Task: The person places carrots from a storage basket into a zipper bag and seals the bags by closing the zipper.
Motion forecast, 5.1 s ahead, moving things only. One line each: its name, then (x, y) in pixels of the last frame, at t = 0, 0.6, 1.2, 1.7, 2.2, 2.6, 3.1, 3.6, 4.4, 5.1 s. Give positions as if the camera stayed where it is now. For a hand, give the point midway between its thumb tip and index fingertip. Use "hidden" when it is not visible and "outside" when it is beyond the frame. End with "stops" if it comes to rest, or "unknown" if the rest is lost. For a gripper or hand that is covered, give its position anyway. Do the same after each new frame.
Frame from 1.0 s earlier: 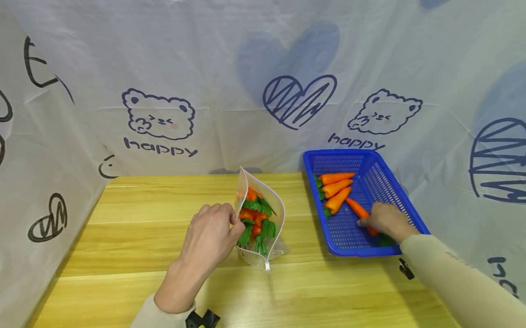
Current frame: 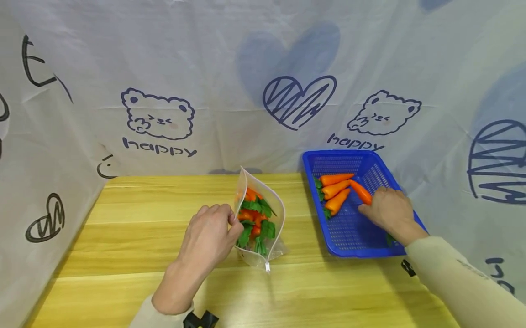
clear zipper bag: (260, 221) (260, 222) (262, 221) (265, 221) (268, 220) (271, 219) (266, 223) (266, 226) (263, 224) (264, 222)
orange toy carrot: (367, 198) (355, 196) (344, 195) (339, 195) (326, 198) (289, 205) (260, 200) (257, 205) (260, 211) (260, 211)
left hand: (231, 224) (230, 224) (231, 224) (234, 224) (237, 221) (245, 218) (242, 218) (239, 219) (236, 222) (226, 223)
right hand: (361, 206) (352, 204) (346, 203) (338, 204) (329, 207) (295, 213) (258, 193) (259, 204) (271, 209) (299, 205)

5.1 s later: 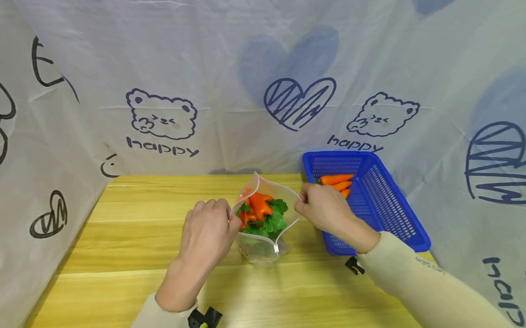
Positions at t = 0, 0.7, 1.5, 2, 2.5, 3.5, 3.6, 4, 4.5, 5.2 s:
orange toy carrot: (344, 194) (344, 194) (334, 203) (348, 204) (361, 205) (358, 175) (357, 175) (355, 176) (347, 180) (318, 201)
left hand: (228, 220) (228, 220) (230, 220) (232, 221) (231, 220) (235, 220) (235, 220) (236, 220) (236, 222) (239, 219)
right hand: (299, 204) (317, 181) (328, 204) unknown

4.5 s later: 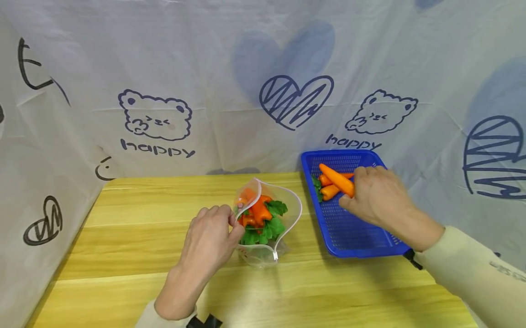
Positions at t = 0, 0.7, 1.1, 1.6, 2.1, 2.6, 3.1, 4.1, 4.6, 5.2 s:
clear zipper bag: (267, 221) (268, 222) (265, 224) (268, 224) (265, 224) (260, 223) (262, 225) (251, 214) (256, 214) (256, 214)
orange toy carrot: (341, 182) (308, 206) (274, 215) (253, 211) (249, 215) (240, 208) stops
left hand: (232, 224) (234, 221) (239, 220) (239, 222) (236, 221) (229, 221) (223, 222) (221, 209) (225, 215) (226, 217)
right hand: (346, 192) (314, 215) (273, 212) (243, 203) (252, 219) (281, 203) (300, 202) (275, 200) (317, 181) (321, 193)

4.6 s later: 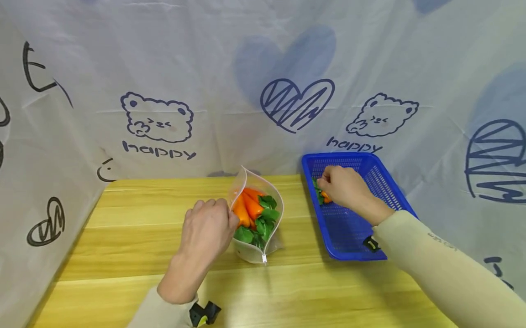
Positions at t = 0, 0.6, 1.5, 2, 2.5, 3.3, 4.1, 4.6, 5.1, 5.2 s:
orange toy carrot: (327, 197) (325, 193) (351, 211) (352, 211) (343, 211) (341, 188) (348, 187) (345, 190) (322, 197) (312, 199)
right hand: (317, 184) (321, 195) unknown

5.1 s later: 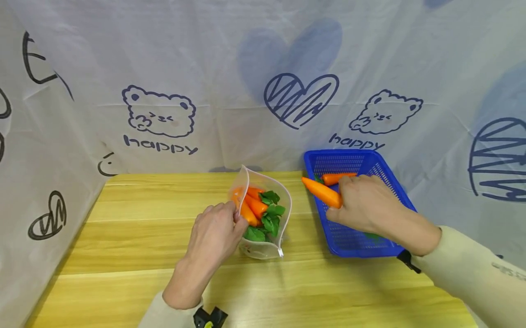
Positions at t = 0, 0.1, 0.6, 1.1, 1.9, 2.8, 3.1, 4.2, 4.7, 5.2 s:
clear zipper bag: (263, 214) (264, 214) (263, 215) (261, 216) (264, 217) (253, 215) stops
orange toy carrot: (326, 195) (317, 197) (266, 198) (248, 196) (248, 209) (250, 216) stops
orange toy carrot: (338, 178) (338, 178) (338, 178) (338, 178) (338, 178) (338, 178) (338, 178) (338, 178) (341, 180) (340, 192)
left hand: (235, 219) (236, 219) (239, 220) (239, 221) (236, 220) (216, 214) (219, 214) (226, 220) (229, 223) (229, 223)
right hand: (332, 203) (323, 206) (274, 208) (249, 204) (255, 208) (283, 195) (288, 188) (323, 183) (323, 188) unknown

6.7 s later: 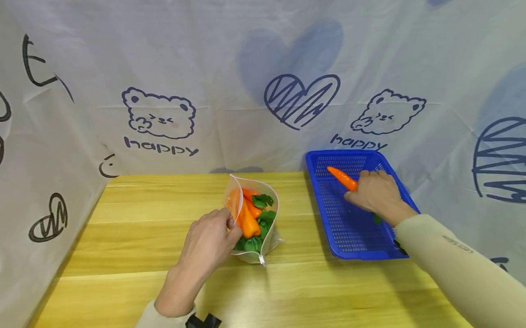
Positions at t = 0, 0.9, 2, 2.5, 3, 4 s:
orange toy carrot: (347, 180) (335, 187) (297, 200) (259, 199) (245, 200) (256, 208)
left hand: (231, 227) (233, 225) (238, 225) (240, 226) (239, 225) (243, 221)
right hand: (348, 189) (343, 198) (310, 210) (271, 211) (250, 212) (286, 239)

